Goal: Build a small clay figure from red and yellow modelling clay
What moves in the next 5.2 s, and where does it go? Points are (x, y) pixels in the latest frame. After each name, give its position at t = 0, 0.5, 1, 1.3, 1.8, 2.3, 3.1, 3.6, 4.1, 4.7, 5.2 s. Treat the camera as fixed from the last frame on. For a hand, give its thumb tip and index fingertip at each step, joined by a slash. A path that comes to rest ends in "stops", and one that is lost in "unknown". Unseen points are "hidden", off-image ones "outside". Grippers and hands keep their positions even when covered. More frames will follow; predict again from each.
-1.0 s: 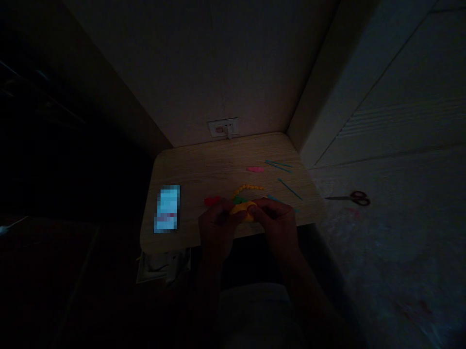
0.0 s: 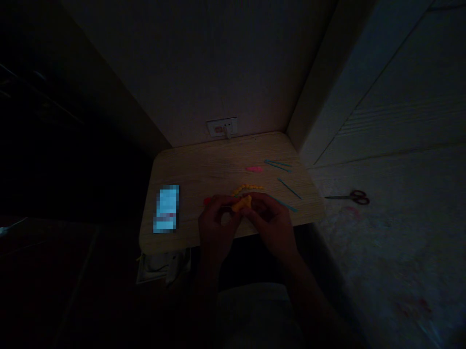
yellow clay lump: (242, 204) (245, 205) (243, 209) (244, 207) (248, 202) (244, 204) (247, 208) (252, 208) (247, 209) (246, 207) (246, 205)
left hand: (248, 209)/(238, 202) (248, 214)/(244, 200) (248, 211)/(239, 210) (247, 209)/(239, 207) (237, 204)/(239, 200) (247, 210)/(240, 201) (245, 209)/(241, 209) (243, 207)/(238, 205) (246, 210)/(243, 207) (244, 207)/(238, 208) (241, 205)/(240, 201)
right hand: (242, 210)/(244, 199) (244, 208)/(248, 199) (244, 207)/(247, 208) (247, 202)/(247, 207) (256, 199)/(254, 194) (248, 208)/(248, 196) (246, 205)/(248, 208) (259, 201)/(254, 204) (249, 209)/(248, 209) (249, 203)/(250, 205) (251, 205)/(250, 201)

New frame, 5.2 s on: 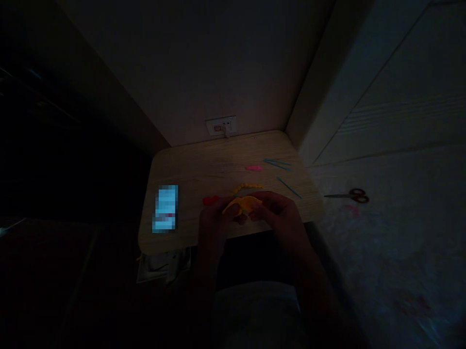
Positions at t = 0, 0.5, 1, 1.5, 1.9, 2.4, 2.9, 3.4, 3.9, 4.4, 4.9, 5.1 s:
left hand: (241, 204)/(239, 200) (244, 206)/(240, 201) (248, 209)/(249, 206) (245, 209)/(245, 211) (239, 203)/(236, 204) (245, 208)/(236, 200) (248, 209)/(241, 194) (252, 212)/(245, 190) (250, 212)/(242, 202) (241, 208)/(237, 207) (235, 200)/(241, 204) (246, 207)/(240, 204)
right hand: (250, 203)/(249, 200) (253, 200)/(254, 199) (240, 210)/(245, 203) (246, 206)/(255, 213) (253, 198)/(249, 200) (253, 199)/(250, 194) (250, 199)/(248, 198) (247, 203)/(247, 201) (245, 209)/(246, 201) (245, 207)/(248, 212) (252, 204)/(248, 199) (253, 209)/(246, 204)

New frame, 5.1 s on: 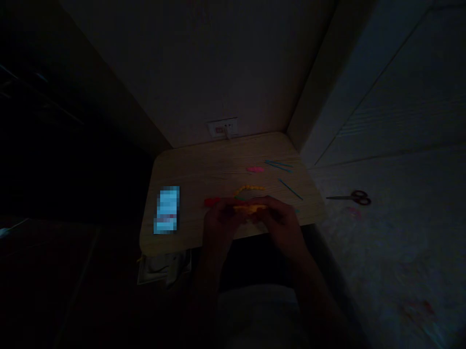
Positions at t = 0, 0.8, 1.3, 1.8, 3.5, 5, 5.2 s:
yellow clay lump: (250, 208) (250, 207) (248, 202) (243, 206) hidden hidden (268, 221)
left hand: (248, 209)/(242, 206) (248, 210)/(244, 209) (230, 201)/(238, 204) (244, 205)/(244, 196) (220, 202)/(244, 186) (250, 211)/(268, 202) (272, 220)/(275, 202)
right hand: (255, 211)/(248, 205) (250, 208)/(249, 211) (265, 197)/(256, 205) (249, 211)/(248, 206) (222, 235)/(225, 187) (253, 200)/(250, 169) (292, 187)/(283, 169)

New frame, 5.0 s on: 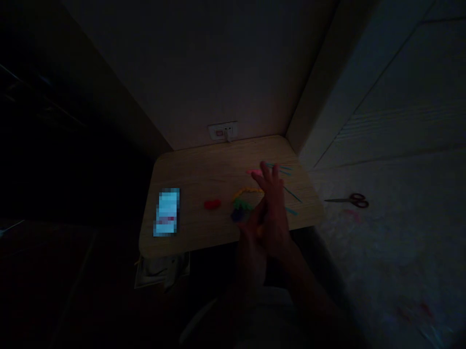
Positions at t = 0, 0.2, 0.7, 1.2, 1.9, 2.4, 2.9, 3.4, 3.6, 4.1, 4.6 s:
yellow clay lump: hidden (268, 223) hidden hidden (244, 215) (223, 206) (221, 208) (238, 211) (240, 210) (232, 208) hidden
purple clay figure with green leaves: (238, 210) (238, 210) (238, 210) (238, 210) (238, 210) (238, 209) (239, 206) (231, 179) stops
left hand: (250, 213)/(268, 204) (271, 223)/(274, 205) (234, 204)/(241, 222) (230, 205)/(228, 239) (252, 216)/(241, 209) (222, 207)/(215, 202) (222, 208)/(215, 203) (242, 213)/(234, 208) (244, 216)/(234, 209) (230, 204)/(234, 202) (226, 200)/(231, 214)
right hand: (253, 203)/(250, 173) (291, 190)/(283, 172) (287, 190)/(276, 193) (275, 194)/(270, 200) (261, 210)/(267, 214) (245, 217)/(247, 196) (238, 217)/(238, 196) (230, 186)/(231, 171) (232, 186)/(233, 169) (253, 184)/(249, 178) (256, 196)/(251, 196)

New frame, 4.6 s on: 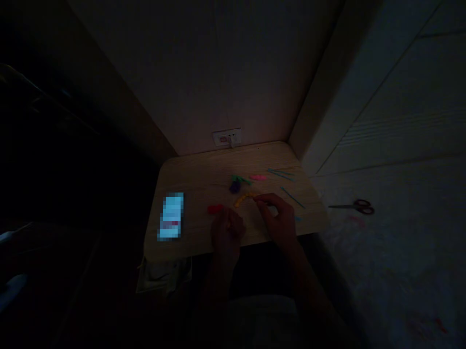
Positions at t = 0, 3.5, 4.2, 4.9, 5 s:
wide blue plastic clay knife: (298, 218) (298, 218) (287, 213) (280, 209) (279, 210)
right hand: (259, 201)/(254, 201) (216, 215)/(219, 185) (280, 191)/(276, 181) (284, 213)/(283, 207) (286, 213)/(282, 207)

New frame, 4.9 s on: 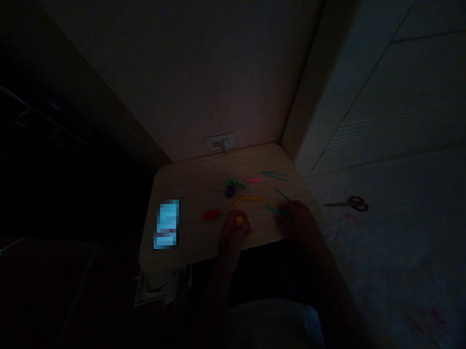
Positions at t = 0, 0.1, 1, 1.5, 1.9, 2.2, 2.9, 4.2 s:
yellow clay lump: (239, 220) (242, 220) (247, 220) (248, 224) (247, 223) hidden hidden (249, 220)
wide blue plastic clay knife: (276, 211) (275, 212) (266, 213) (264, 212) (260, 210) (271, 215) stops
left hand: (247, 220)/(245, 217) (248, 221)/(245, 212) (252, 224)/(248, 216) (254, 227)/(248, 221) (246, 229)/(244, 218) (246, 233)/(241, 215) (234, 234)/(236, 220) (236, 232)/(240, 222)
right hand: (281, 215)/(279, 209) (282, 215)/(278, 209) (274, 214)/(267, 214) (272, 214)/(266, 210) (264, 221)/(256, 217) (241, 247)/(237, 221) (238, 256)/(241, 220) (247, 248)/(249, 218)

